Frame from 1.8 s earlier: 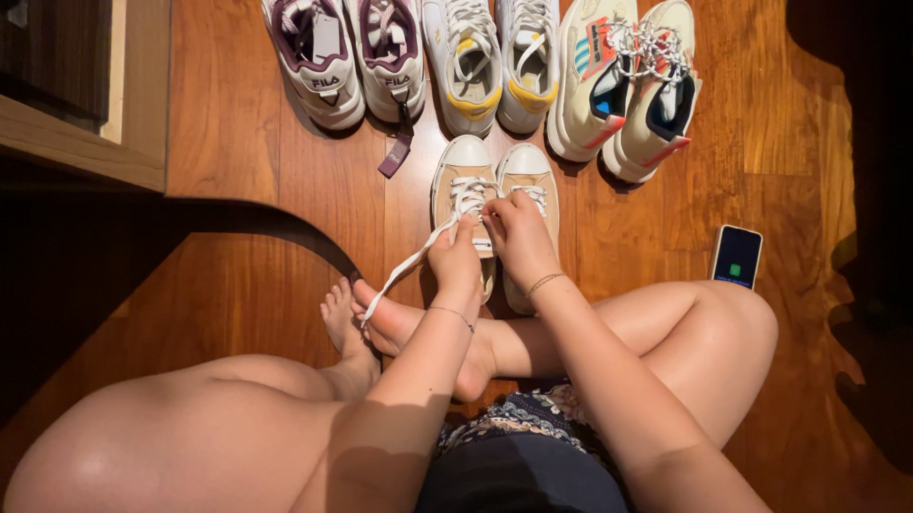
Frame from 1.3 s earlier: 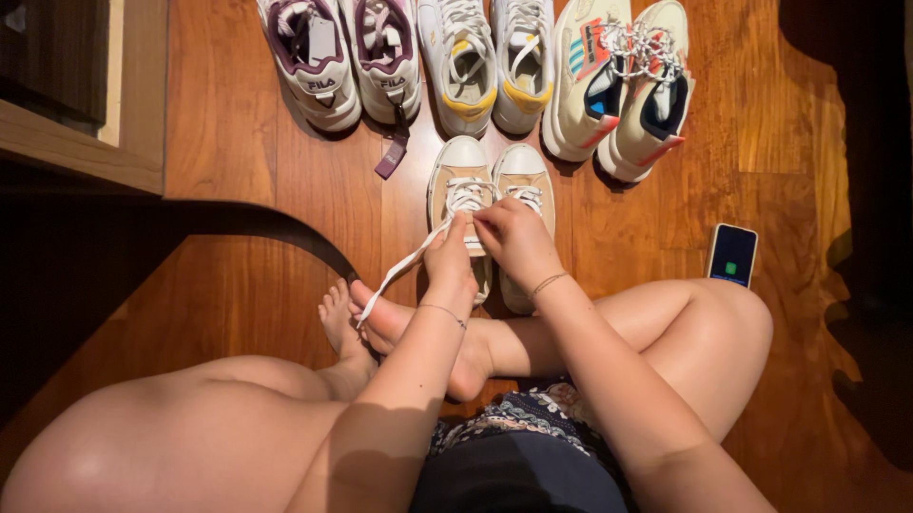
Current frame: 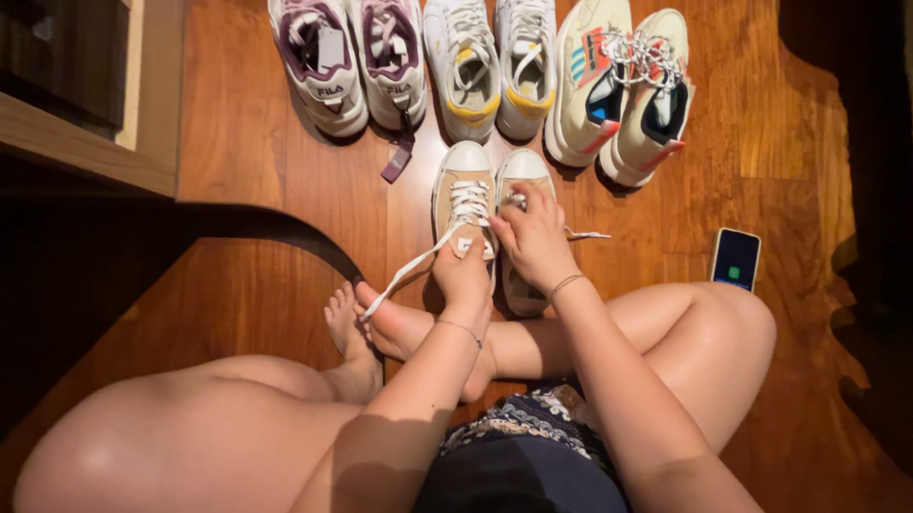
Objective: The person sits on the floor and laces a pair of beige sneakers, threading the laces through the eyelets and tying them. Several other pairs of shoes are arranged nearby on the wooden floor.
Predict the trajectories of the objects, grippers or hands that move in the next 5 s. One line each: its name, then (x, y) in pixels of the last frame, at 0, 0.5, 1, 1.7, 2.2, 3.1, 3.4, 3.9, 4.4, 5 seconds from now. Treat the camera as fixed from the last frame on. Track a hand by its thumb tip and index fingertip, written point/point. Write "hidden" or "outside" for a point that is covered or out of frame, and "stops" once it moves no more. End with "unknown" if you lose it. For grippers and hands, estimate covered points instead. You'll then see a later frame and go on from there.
flat white shoelace: (468, 219) (495, 218) (483, 219) (483, 219) (480, 231) (475, 221) (473, 220) (470, 203) (462, 222) (463, 219)
left hand: (481, 234)/(470, 222) (503, 231)/(483, 241) (482, 239)/(485, 235) (483, 242)/(476, 242) (470, 240)/(471, 244) (473, 195)/(480, 211) (479, 189)/(494, 196) (454, 178)/(460, 182) (456, 249)/(447, 246) (446, 251)/(446, 247)
right hand: (496, 223)/(502, 216) (686, 178)/(672, 195) (504, 231)/(502, 225) (493, 238)/(498, 234) (499, 241)/(509, 221) (495, 214)/(467, 212) (479, 221)/(462, 217) (501, 206)/(479, 213) (458, 219)/(456, 209) (463, 235)/(461, 231)

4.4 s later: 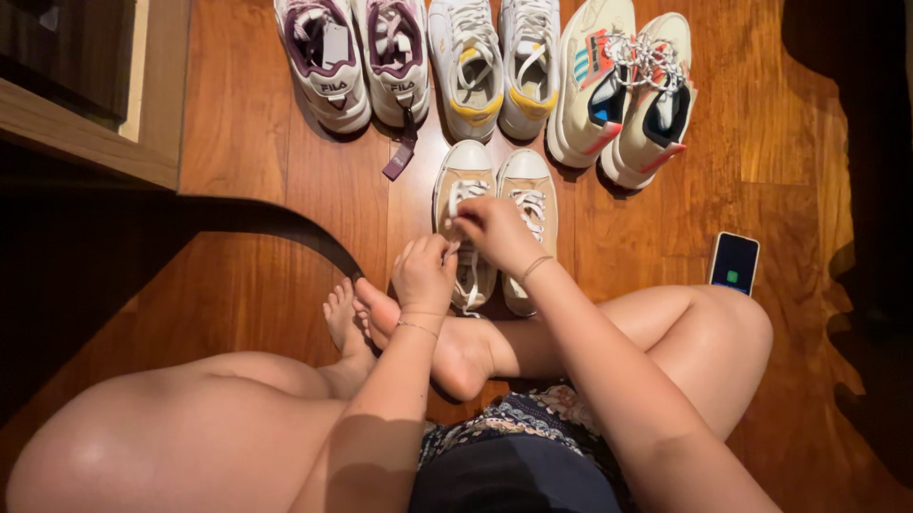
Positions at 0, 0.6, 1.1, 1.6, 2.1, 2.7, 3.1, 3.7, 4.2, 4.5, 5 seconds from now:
flat white shoelace: (462, 225) (462, 222) (465, 229) (466, 232) (477, 231) (472, 238) (472, 245) (475, 245) (476, 237) (468, 243) (468, 236)
left hand: (456, 251)/(447, 249) (446, 253)/(446, 249) (461, 242)/(442, 206) (451, 236)/(436, 211) (454, 246)/(439, 206) (466, 262)/(452, 209) (463, 261)/(458, 202) (468, 240)/(455, 220) (467, 236)/(465, 229) (463, 233)/(465, 228) (463, 265)/(449, 222)
right hand: (458, 222)/(457, 212) (463, 238)/(462, 234) (472, 245)/(474, 237) (462, 247)/(471, 238) (538, 214)/(533, 220) (470, 270)/(491, 271) (477, 280)/(485, 282) (477, 280)/(482, 282) (488, 248)/(485, 244) (484, 278)/(479, 277) (480, 277)/(481, 262)

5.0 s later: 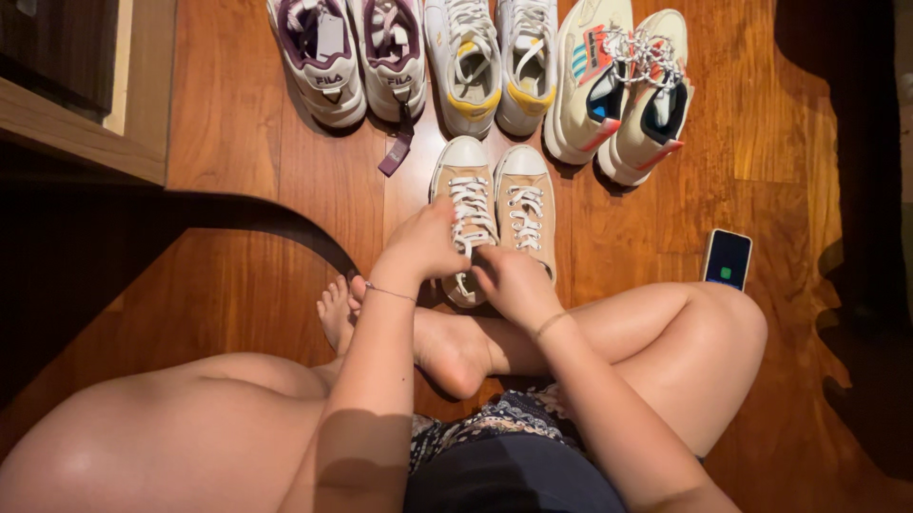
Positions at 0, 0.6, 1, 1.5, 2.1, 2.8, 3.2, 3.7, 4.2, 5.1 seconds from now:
beige canvas sneaker: (462, 221) (447, 226) (382, 207) (374, 188) (362, 168) (362, 168) (362, 168) (362, 168) (362, 168) (374, 153)
beige canvas sneaker: (525, 225) (506, 235) (446, 210) (438, 189) (435, 175) (438, 174) (441, 178) (447, 156) stops
cream sneaker with orange and blue accents: (588, 78) (588, 78) (588, 78) (588, 78) (590, 54) (578, 162) (526, 205) (535, 197) (539, 175) (517, 147)
cream sneaker with orange and blue accents: (646, 98) (646, 98) (646, 98) (646, 98) (656, 70) (649, 174) (620, 188) (640, 166) (652, 133) (641, 113)
white sneaker with yellow heel: (464, 60) (464, 60) (464, 60) (464, 60) (464, 60) (464, 60) (464, 60) outside outside outside
white sneaker with yellow heel: (526, 60) (526, 60) (526, 60) (526, 60) (526, 60) (526, 60) (526, 60) (544, 25) (545, 3) outside
flat white shoelace: (469, 231) (366, 152) stops
left hand: (462, 260)/(447, 218) (419, 225)/(414, 198) (349, 212)/(353, 183) (340, 206)/(343, 161) (423, 182)/(374, 124) (465, 212)/(415, 152) (454, 203)/(416, 148) (520, 54)/(485, 51) (527, 44)/(499, 37) (427, 218)/(381, 140)
right hand: (478, 272)/(479, 258) (531, 263)/(532, 226) (474, 244)/(472, 201) (466, 224)/(467, 179) (617, 83)/(657, 87) (602, 220)/(643, 205) (573, 260)/(610, 234) (576, 250)/(610, 224) (576, 234)/(606, 213) (542, 201)/(567, 171)

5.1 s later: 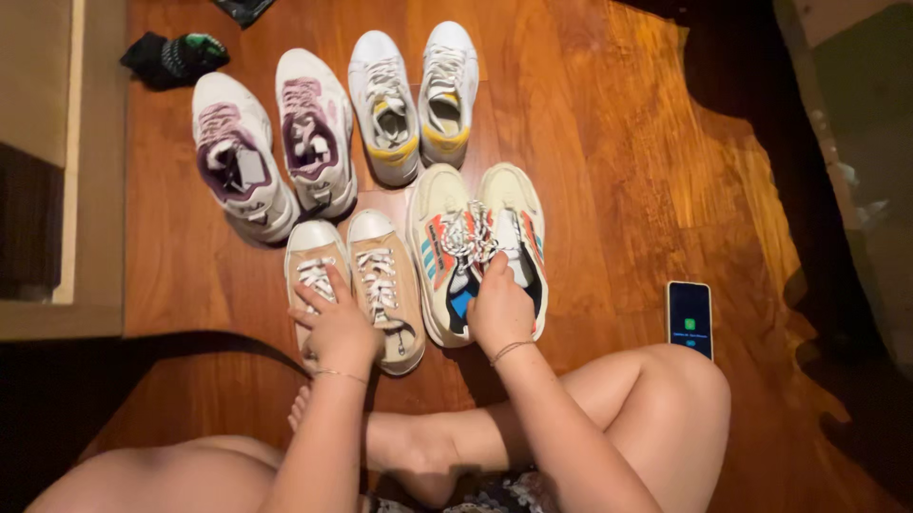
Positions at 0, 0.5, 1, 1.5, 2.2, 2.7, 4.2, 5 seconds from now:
beige canvas sneaker: (317, 288) (308, 311) (304, 322) (280, 386) stops
cream sneaker with orange and blue accents: (447, 256) (442, 274) (442, 274) (433, 292) (437, 333) stops
cream sneaker with orange and blue accents: (514, 248) (506, 297) stops
black-and-white speckled shoelace: (468, 237) (460, 247) (528, 170) (688, 104) (733, 123) (593, 222) (524, 215) (513, 271)
black-and-white speckled shoelace: (482, 241) (470, 245) (536, 178) (715, 111) (755, 128) (613, 240) (642, 361) (642, 361)
left hand: (381, 330)/(325, 270) (346, 314)/(307, 268) (345, 306)/(308, 267) (428, 294)/(408, 243) (604, 375)/(619, 339) (567, 302)/(559, 279) (437, 203)/(446, 221) (451, 225)/(470, 234)
right hand: (482, 297)/(499, 266) (480, 269)/(462, 230) (541, 186)/(535, 174) (732, 119)/(719, 117) (846, 133)/(825, 130) (634, 235)/(616, 209) (604, 238)/(587, 252) (589, 243)/(583, 225)

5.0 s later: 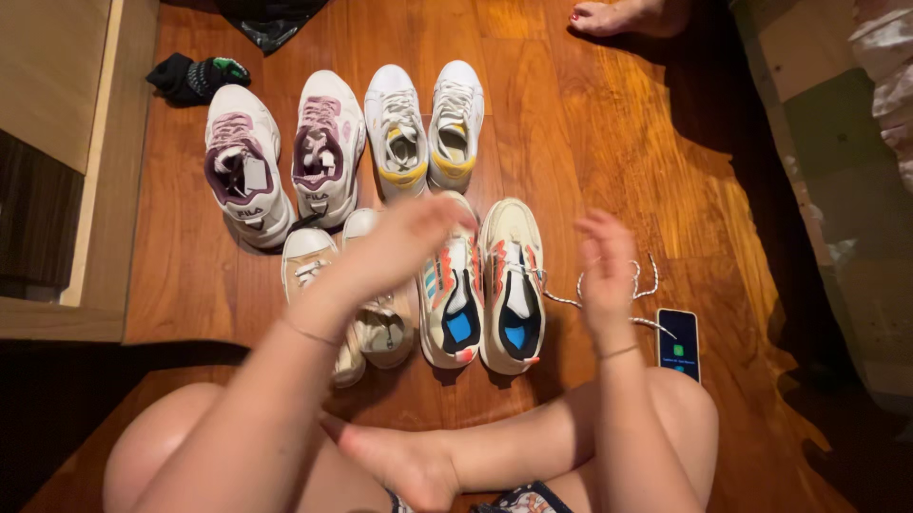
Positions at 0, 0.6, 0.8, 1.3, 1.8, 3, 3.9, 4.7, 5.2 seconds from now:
black-and-white speckled shoelace: (514, 268) (524, 256) (534, 245) (536, 232) (562, 214) (648, 258) (521, 261) (478, 259) (473, 262)
left hand: (460, 216)/(477, 226) (482, 258)/(476, 260) (470, 245)/(458, 255) (446, 220)/(435, 231) (333, 106)/(349, 130) (441, 317)/(399, 277) (434, 324)/(441, 290) (460, 260)/(460, 259) (461, 265)/(460, 260)
right hand: (586, 246)/(581, 230) (564, 253)/(552, 263) (594, 244)/(580, 251) (626, 244)/(611, 246) (662, 241)/(659, 244) (822, 292)/(844, 269) (495, 250)/(492, 240) (484, 258)/(487, 256) (480, 258)/(486, 257)

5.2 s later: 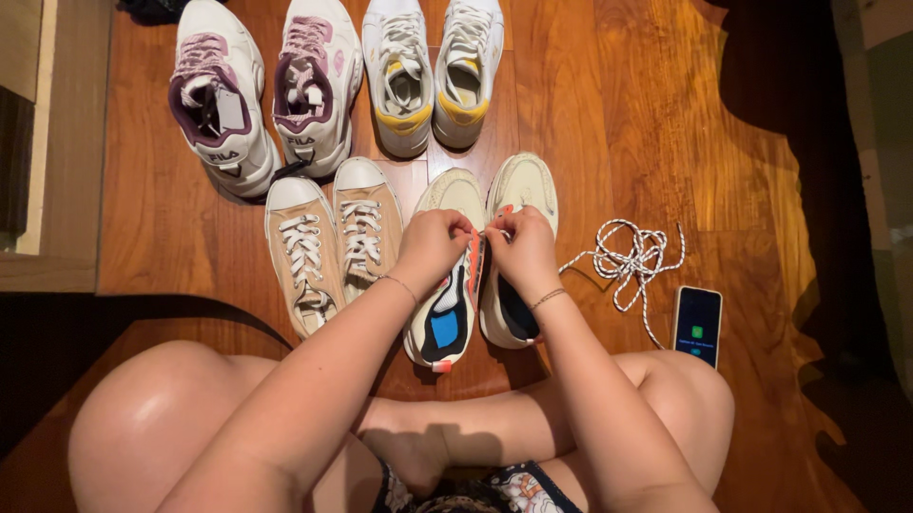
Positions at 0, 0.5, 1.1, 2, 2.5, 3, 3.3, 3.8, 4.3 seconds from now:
black-and-white speckled shoelace: (482, 234) (480, 232) (479, 235) (479, 228) (473, 229) (475, 230) (476, 224) (474, 226) (514, 205)
left hand: (469, 237)/(468, 231) (471, 240)/(469, 234) (473, 244)/(470, 234) (469, 234)/(464, 234) (464, 232)/(457, 234) (468, 230)/(461, 232) (470, 227)/(464, 227) (465, 221)/(464, 230) (446, 199)/(458, 195)
right hand: (490, 230)/(496, 229) (484, 233)/(490, 230) (485, 235)/(489, 230) (485, 237)/(487, 223) (475, 240)/(476, 225) (483, 236)/(480, 224) (476, 237)/(479, 219) (480, 249)/(476, 220) (481, 252)/(480, 229)

